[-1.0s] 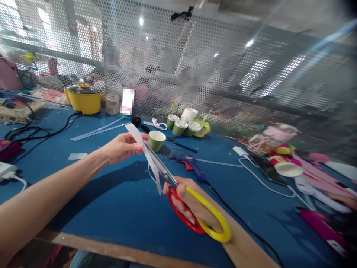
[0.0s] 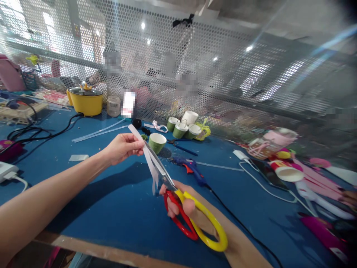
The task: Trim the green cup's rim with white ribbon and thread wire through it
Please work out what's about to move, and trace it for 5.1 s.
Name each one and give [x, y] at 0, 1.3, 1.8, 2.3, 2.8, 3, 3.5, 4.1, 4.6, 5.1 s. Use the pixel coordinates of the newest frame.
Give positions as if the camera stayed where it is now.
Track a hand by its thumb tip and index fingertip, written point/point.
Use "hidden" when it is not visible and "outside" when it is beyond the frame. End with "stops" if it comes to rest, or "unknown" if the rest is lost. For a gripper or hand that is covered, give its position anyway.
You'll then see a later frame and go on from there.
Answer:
red and yellow scissors: [176, 194] [181, 189] [181, 189] [182, 189] [182, 192] [182, 192] [181, 192] [178, 190] [182, 190] [181, 187]
white ribbon: [148, 156] [153, 155] [153, 156] [153, 159] [151, 158] [151, 160] [152, 160] [153, 159] stops
left hand: [147, 144]/[141, 145] [151, 147]/[148, 148] [151, 147]/[148, 149] [150, 149]/[150, 146] [146, 144]/[146, 142] [146, 143]/[143, 144] [147, 143]/[142, 144] [148, 144]/[145, 145] stops
right hand: [190, 200]/[161, 192] [189, 185]/[167, 191] [184, 181]/[168, 190] [178, 181]/[169, 192] [179, 185]/[168, 193] [179, 184]/[169, 193] [182, 187]/[168, 193] [191, 198]/[162, 189] [184, 196]/[166, 190] [186, 186]/[168, 188]

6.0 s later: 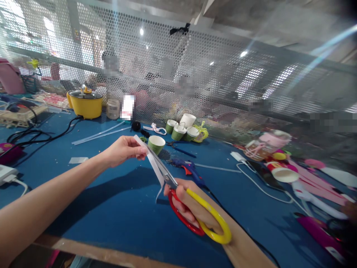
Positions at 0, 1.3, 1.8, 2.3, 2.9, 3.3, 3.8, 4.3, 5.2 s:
white ribbon: [154, 164] [148, 167] [153, 168] [155, 169] [158, 168] [159, 168] [158, 171] [155, 173] [153, 177]
right hand: [176, 184]/[168, 194] [177, 188]/[165, 189] [176, 183]/[166, 187] [174, 185]/[169, 192] [179, 188]/[168, 193] [183, 188]/[167, 190] [182, 189]/[173, 195] [181, 191]/[167, 191] [180, 187]/[165, 190]

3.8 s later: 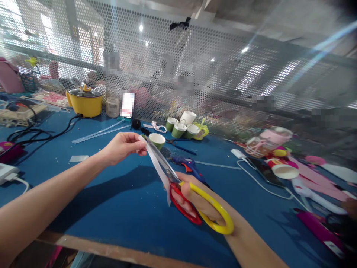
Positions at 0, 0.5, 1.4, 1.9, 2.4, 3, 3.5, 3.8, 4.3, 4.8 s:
red and yellow scissors: [180, 186] [179, 187] [177, 186] [177, 185] [176, 183] [175, 183] [180, 184] [182, 185] [187, 183] [185, 182]
white ribbon: [158, 168] [155, 170] [154, 174] [152, 177] [143, 176] [142, 178] [141, 180] [142, 178] [130, 167] [125, 170]
left hand: [148, 144]/[143, 147] [146, 146]/[141, 147] [146, 148]/[141, 149] [148, 149]/[142, 150] [147, 150]/[143, 152] [149, 156]/[146, 158] [150, 161]/[145, 163] [148, 154]/[142, 154] [144, 142]/[137, 144] [141, 136]/[134, 140]
right hand: [183, 186]/[173, 192] [181, 187]/[167, 188] [181, 184]/[166, 187] [173, 179]/[166, 187] [171, 177]/[165, 186] [174, 185]/[163, 182] [171, 184]/[166, 188] [170, 192]/[169, 184] [173, 196]/[174, 182] [171, 188]/[175, 173]

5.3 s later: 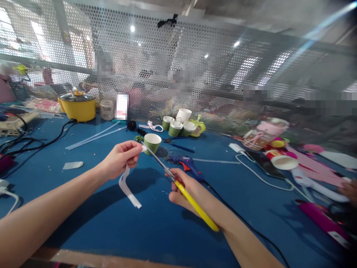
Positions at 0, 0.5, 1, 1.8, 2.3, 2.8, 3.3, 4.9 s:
red and yellow scissors: [177, 184] [176, 184] [177, 186] [174, 187] [168, 196] [168, 196] [168, 196] [177, 192]
white ribbon: [124, 181] [124, 185] [124, 187] [125, 180] [130, 172] [169, 182] [156, 179] [109, 143]
left hand: [144, 147]/[141, 151] [144, 148]/[139, 154] [151, 156]/[144, 161] [139, 140]/[135, 145] [138, 141]/[139, 143] [137, 152]/[139, 148] [140, 170]/[145, 163] [138, 146]/[142, 143]
right hand: [164, 194]/[166, 177] [161, 195]/[166, 174] [161, 192]/[165, 179] [164, 194]/[168, 182] [147, 193]/[149, 174] [163, 164]/[160, 173] [152, 175]/[161, 186] [177, 198]/[172, 178]

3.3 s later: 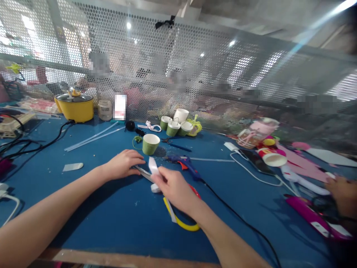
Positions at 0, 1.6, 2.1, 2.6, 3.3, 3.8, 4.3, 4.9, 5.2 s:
red and yellow scissors: [167, 199] [176, 191] [182, 196] [194, 190] [203, 186] [233, 191] [232, 196] [197, 195] [204, 201]
white ribbon: [156, 179] [113, 146] stops
left hand: [140, 170]/[145, 163] [138, 147]/[141, 144] [169, 169]/[162, 169] [148, 171]/[147, 173] outside/[199, 220] outside/[223, 235] unknown
right hand: [152, 175]/[161, 185] [176, 197]/[171, 177] [209, 207]/[166, 192] unknown

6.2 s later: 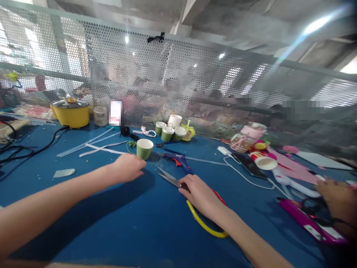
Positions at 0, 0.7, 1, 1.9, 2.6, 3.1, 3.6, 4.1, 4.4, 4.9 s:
green-wrapped paper cup: [144, 149] [143, 148] [145, 163] [141, 177] [139, 176] [135, 171] stops
blue hot glue gun: [178, 159] [178, 159] [178, 159] [179, 156] [198, 124] [176, 151] [173, 164] stops
left hand: [141, 172]/[140, 169] [123, 133]/[123, 131] [147, 173]/[145, 153] [142, 180]/[141, 165] [142, 175]/[139, 166] [136, 159]/[135, 163] stops
right hand: [182, 188]/[181, 188] [147, 149]/[148, 153] [155, 153]/[155, 163] [183, 164]/[181, 165] [199, 138]/[199, 134] [177, 165]/[178, 164] [167, 174]/[166, 180] [166, 175]/[172, 182] [166, 174]/[174, 184] [167, 173]/[177, 184]

